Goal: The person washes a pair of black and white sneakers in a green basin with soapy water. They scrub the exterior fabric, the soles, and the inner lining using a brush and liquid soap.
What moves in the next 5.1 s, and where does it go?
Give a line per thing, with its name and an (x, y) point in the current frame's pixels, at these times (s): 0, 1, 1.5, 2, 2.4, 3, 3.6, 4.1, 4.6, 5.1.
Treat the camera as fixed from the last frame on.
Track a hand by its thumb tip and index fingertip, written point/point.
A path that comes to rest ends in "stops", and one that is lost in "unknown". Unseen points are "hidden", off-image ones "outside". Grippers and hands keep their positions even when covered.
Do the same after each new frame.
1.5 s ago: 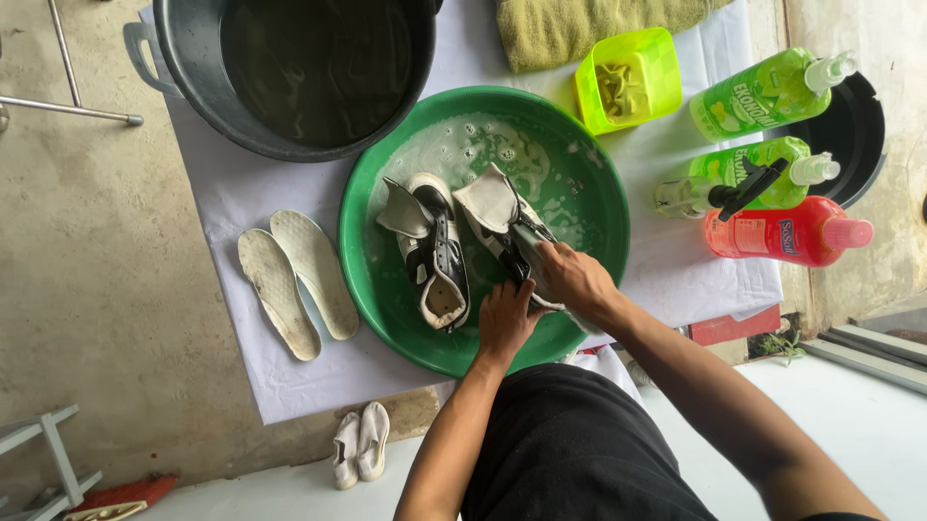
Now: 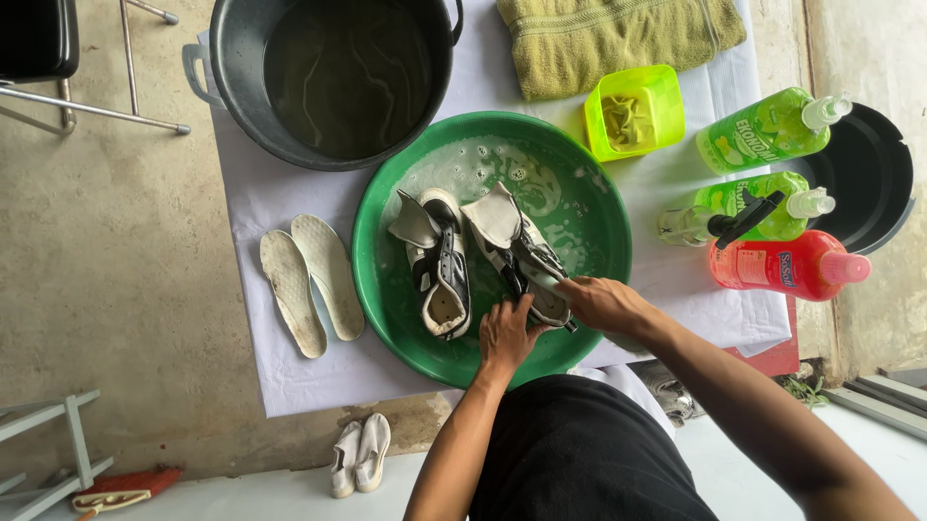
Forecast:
pale green scrub brush: (579, 297) (582, 302) (545, 281) (563, 295) (573, 285) (563, 266) (567, 265) (608, 309) (574, 275) (606, 292)
left hand: (551, 326)/(529, 294) (542, 330)/(538, 311) (544, 329)/(533, 320) (542, 328)/(534, 319) (542, 324)/(521, 279) (546, 327)/(537, 318) stops
right hand: (573, 305)/(560, 286) (564, 297)/(556, 275) (538, 286)/(528, 259) (544, 285)/(534, 272) (571, 295)/(551, 268) (545, 270)/(539, 250) (552, 267)/(546, 256) (594, 310)/(591, 301) (558, 272)/(560, 263) (586, 290)/(588, 285)

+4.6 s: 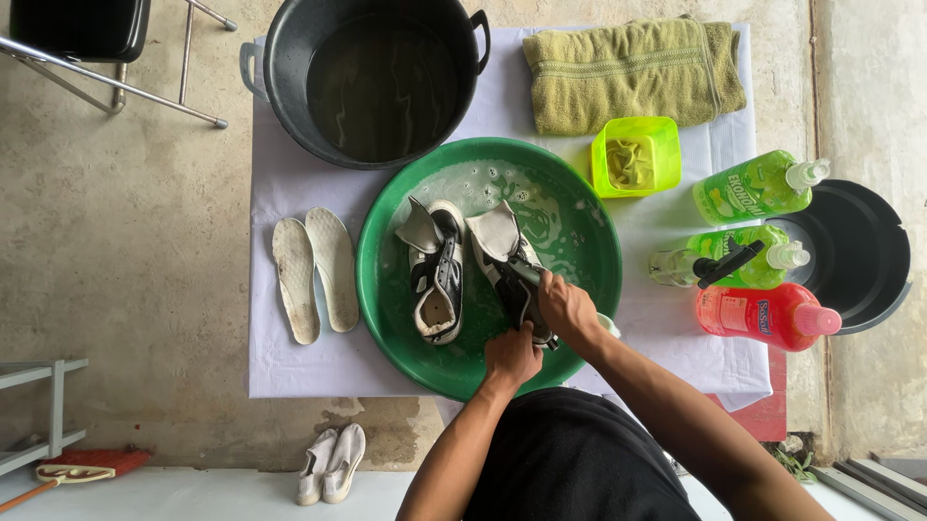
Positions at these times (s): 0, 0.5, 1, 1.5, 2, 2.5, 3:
pale green scrub brush: (565, 298) (593, 317) (568, 300) (550, 289) (551, 304) (565, 307) (565, 313)
left hand: (533, 345)/(526, 327) (535, 349)/(525, 330) (548, 347)/(507, 300) (549, 346)/(521, 328) (555, 344)/(525, 332) (554, 344)/(528, 333) (551, 336)/(528, 327)
right hand: (550, 293)/(553, 285) (574, 312)/(577, 308) (554, 300)/(554, 289) (526, 305)/(525, 285) (533, 311)/(531, 288) (555, 315)/(553, 301) (557, 321)/(557, 309)

